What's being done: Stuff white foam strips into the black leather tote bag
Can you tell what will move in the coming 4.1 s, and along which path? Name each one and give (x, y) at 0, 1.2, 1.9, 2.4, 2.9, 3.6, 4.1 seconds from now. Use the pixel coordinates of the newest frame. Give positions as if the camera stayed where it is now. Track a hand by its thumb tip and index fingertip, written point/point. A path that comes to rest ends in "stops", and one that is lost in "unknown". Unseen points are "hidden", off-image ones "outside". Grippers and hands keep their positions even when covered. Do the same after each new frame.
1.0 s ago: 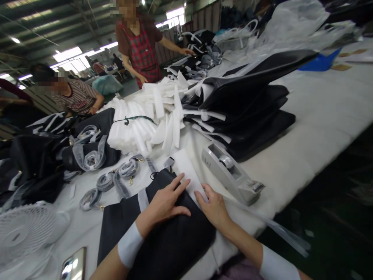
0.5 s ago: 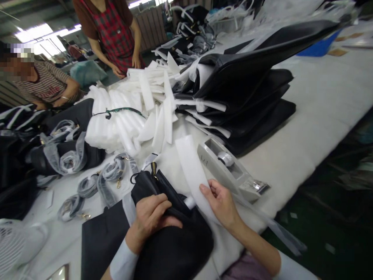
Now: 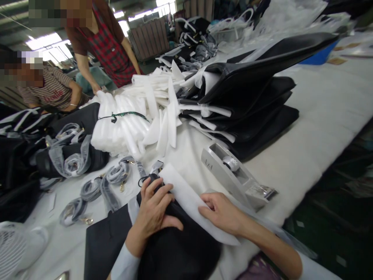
black leather tote bag: (153, 240) (148, 241) (146, 248) (145, 252) (143, 247) (139, 246) (138, 248)
white foam strip: (195, 205) (174, 189) (186, 203) (196, 215) (203, 224) (189, 223) (188, 224)
left hand: (182, 225)/(172, 201) (164, 203)/(162, 197) unknown
right hand: (198, 205)/(205, 215) (169, 187)/(173, 194) unknown

